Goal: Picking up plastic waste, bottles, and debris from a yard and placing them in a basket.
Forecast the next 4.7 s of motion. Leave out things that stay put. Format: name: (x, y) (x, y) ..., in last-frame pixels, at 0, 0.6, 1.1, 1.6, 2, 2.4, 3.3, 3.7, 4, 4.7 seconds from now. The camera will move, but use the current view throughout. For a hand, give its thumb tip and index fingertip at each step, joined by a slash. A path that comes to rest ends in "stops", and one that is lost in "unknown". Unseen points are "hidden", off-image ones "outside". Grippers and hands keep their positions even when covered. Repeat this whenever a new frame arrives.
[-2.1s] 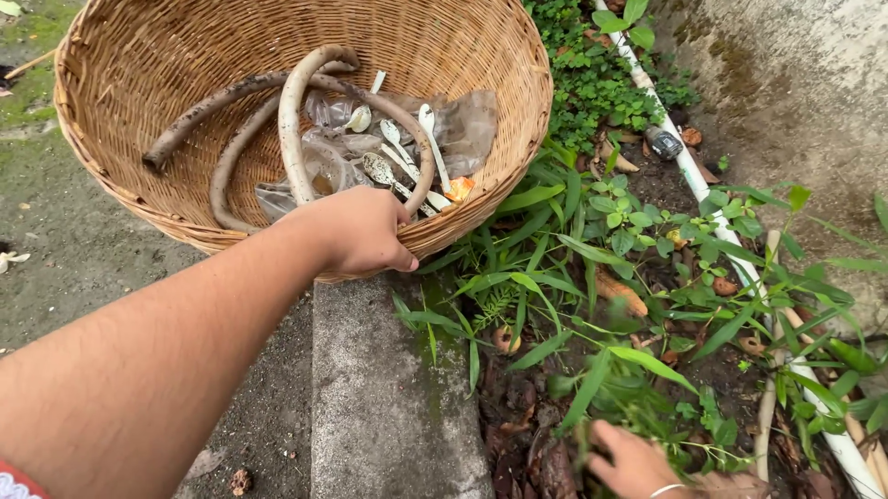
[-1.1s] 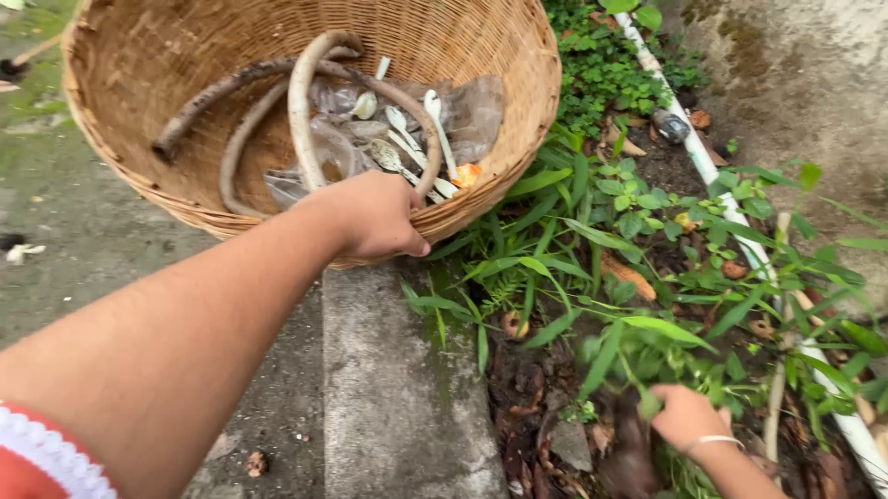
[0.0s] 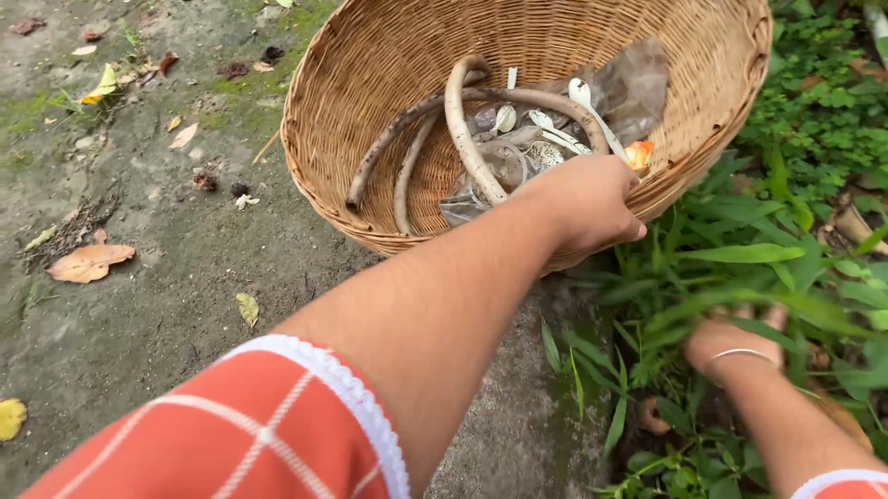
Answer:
round wicker basket: (524, 108) (540, 107) (529, 106) (589, 112) (579, 92) (557, 86) outside outside outside outside
left hand: (639, 236)/(625, 207) (654, 239)/(641, 205) (641, 242)/(634, 210) (550, 275)/(563, 247) (524, 282)/(535, 259) (503, 231)/(526, 230) (472, 194)/(477, 175) (432, 124)/(432, 116) (368, 105)/(379, 119) (536, 61)/(473, 166)
right hand: (698, 336)/(695, 307) (724, 468)/(731, 446) (716, 432)/(729, 420) (762, 264)/(735, 277) (649, 216)/(623, 227) (646, 204)/(620, 202) (651, 232)/(639, 256) (687, 290)/(669, 308) (723, 268)/(703, 292) (581, 274)/(559, 353)

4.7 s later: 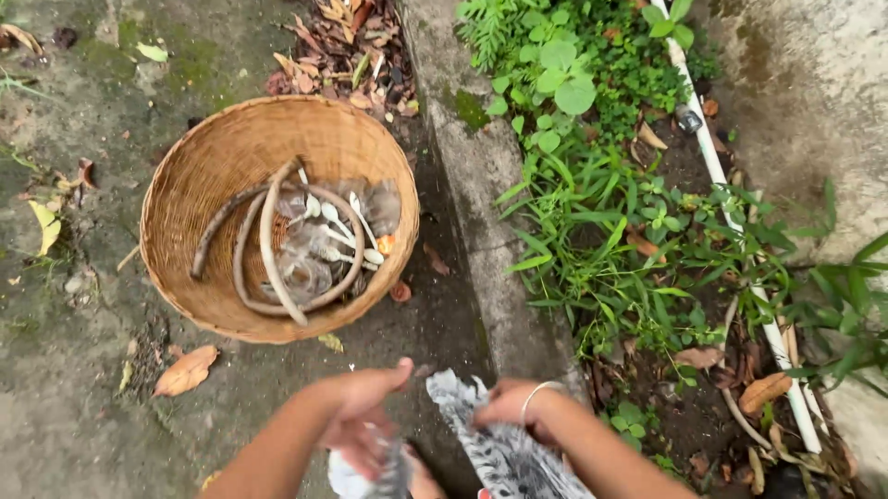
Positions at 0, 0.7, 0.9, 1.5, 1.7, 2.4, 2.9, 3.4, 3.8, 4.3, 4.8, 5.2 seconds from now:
left hand: (405, 364)/(400, 386) (428, 349)/(434, 299) (431, 309)/(446, 291) (490, 314)/(495, 272) (463, 288)/(456, 277) (467, 303)/(494, 297) (537, 313)/(542, 280) (520, 370)/(556, 317) (568, 436)/(593, 373) (637, 304)/(620, 255) (648, 272)/(636, 242) (636, 281)/(629, 262)
right hand: (469, 414)/(478, 429) (474, 319)/(459, 302) (488, 315)/(478, 282) (541, 272)/(526, 272) (552, 273)/(543, 268) (592, 314)/(573, 264) (577, 338)/(543, 299) (596, 348)/(567, 317) (611, 373)/(579, 339) (653, 274)/(615, 261) (707, 242)/(664, 229) (677, 263)/(643, 245)

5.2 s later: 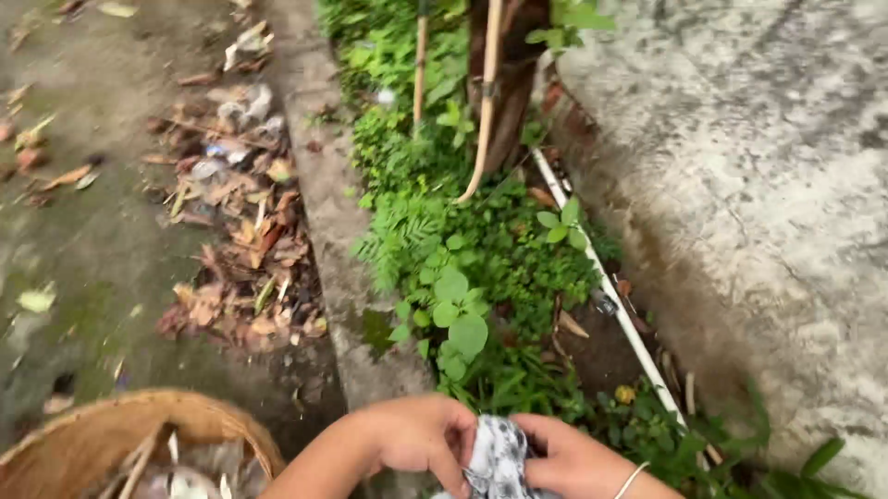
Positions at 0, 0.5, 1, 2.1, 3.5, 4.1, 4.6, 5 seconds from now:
small dark bottle: (602, 301) (602, 301) (602, 301) (602, 301) (602, 301) (631, 248) (639, 247) (647, 256)
left hand: (462, 483)/(464, 457) (420, 371)/(416, 354) (405, 325)/(401, 310) (414, 367)/(425, 378) (467, 242)/(464, 238) (477, 239)/(474, 233) stops
right hand: (519, 462)/(496, 433) (475, 383)/(474, 351) (437, 338)/(437, 318) (513, 399)/(494, 403) (643, 285)/(667, 278) (638, 277)/(677, 260) (647, 275)/(683, 266) (662, 279)/(697, 275)

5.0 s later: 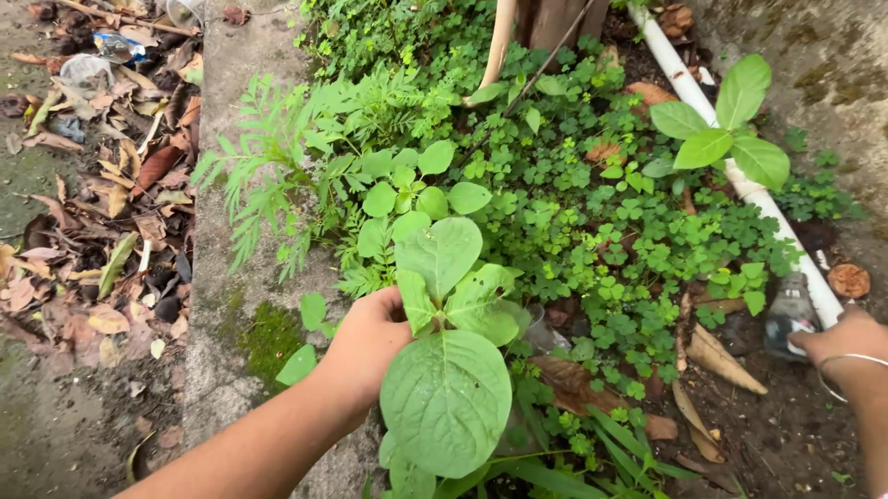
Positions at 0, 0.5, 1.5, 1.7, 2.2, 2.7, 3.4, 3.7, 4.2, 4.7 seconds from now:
small dark bottle: (791, 319) (796, 323) (18, 333) outside outside outside outside outside outside outside
small clear plastic cup: (542, 333) (542, 333) hidden hidden hidden (445, 305) outside stops
clear plastic cup: hidden hidden hidden hidden hidden hidden hidden hidden (558, 340) (557, 303)
left hand: (448, 322)/(452, 312) (445, 320)/(445, 314) (179, 284)/(200, 283) (115, 266)/(128, 260) outside outside outside outside (192, 380)/(202, 355) (212, 396)/(217, 369)
right hand: (783, 339)/(841, 328) (738, 347)/(761, 326) (400, 267)/(391, 262) (474, 336)/(477, 323) (516, 378)/(524, 373) (451, 279)/(461, 267) outside/(0, 252) (408, 317)/(405, 260) (502, 432)/(506, 392) (543, 377)/(570, 326)

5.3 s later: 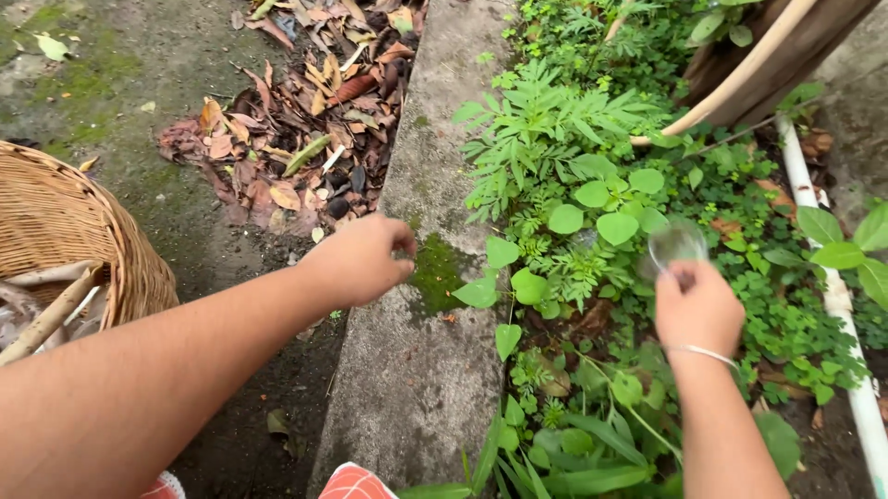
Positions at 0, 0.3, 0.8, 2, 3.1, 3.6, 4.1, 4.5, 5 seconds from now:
round wicker basket: (67, 263) (67, 263) (67, 263) (148, 144) (128, 173) (112, 166) (136, 176) (148, 185) (147, 185)
clear plastic cup: (674, 251) (478, 161) (41, 240) hidden (250, 239) stops
large clear plastic cup: (586, 238) (586, 238) (586, 238) (586, 238) (586, 263) (432, 156) (156, 188) stops
left hand: (408, 269)/(406, 255) (300, 162)/(304, 139) outside (337, 238)/(342, 229) (336, 264)/(352, 230) (339, 271)/(354, 235) (332, 279)/(353, 238) (343, 286)/(361, 243) (329, 289)/(349, 247)
right hand: (661, 276)/(669, 271) (477, 193)/(482, 184) (135, 240)/(212, 153) (463, 250)/(466, 251) (634, 243)/(647, 238) (472, 191)/(480, 186) (475, 238)/(483, 219) (574, 420)/(576, 376) (533, 409)/(557, 387)

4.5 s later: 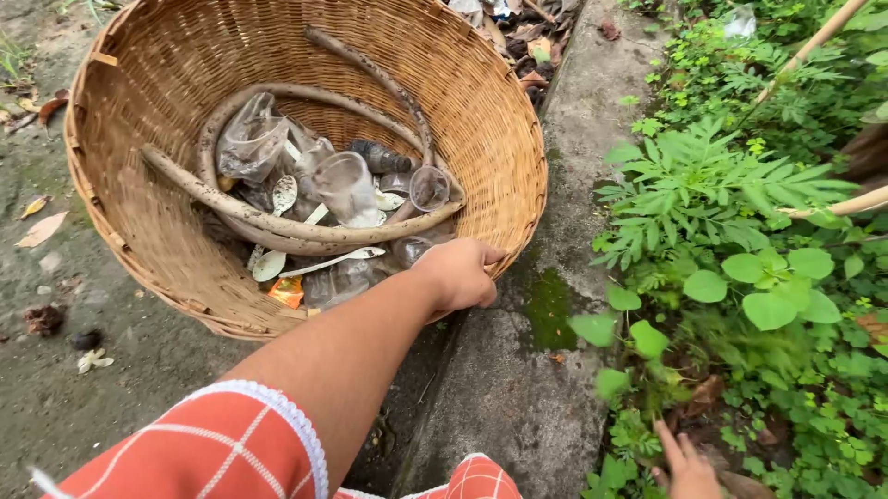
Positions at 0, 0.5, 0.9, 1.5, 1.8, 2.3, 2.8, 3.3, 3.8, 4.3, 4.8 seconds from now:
round wicker basket: (308, 159) (318, 162) (325, 162) (296, 162) (290, 163) (285, 167) (291, 167) (286, 170) (298, 169) (306, 149) (332, 137)
feathery green weed plant: (694, 191) (694, 191) (694, 191) (694, 191) (694, 191) (768, 244) (764, 316) (749, 362) (732, 387) (769, 431) outside
left hand: (485, 304)/(500, 256) (467, 304)/(486, 257) (467, 302)/(483, 253) (481, 306)/(495, 257) (482, 299)/(492, 249) (479, 305)/(490, 252) (484, 301)/(491, 251) (476, 298)/(484, 248) (477, 297)/(486, 246) (468, 281)/(487, 234) (468, 284)/(494, 242)
right hand: (647, 464)/(656, 419) (621, 452)/(649, 435) outside/(633, 434) (668, 442)/(679, 421) (620, 305)/(620, 289) (714, 297)/(707, 266) (693, 335)/(716, 312) (661, 329)/(665, 327) (649, 348)/(658, 344) (770, 452)/(789, 465) outside

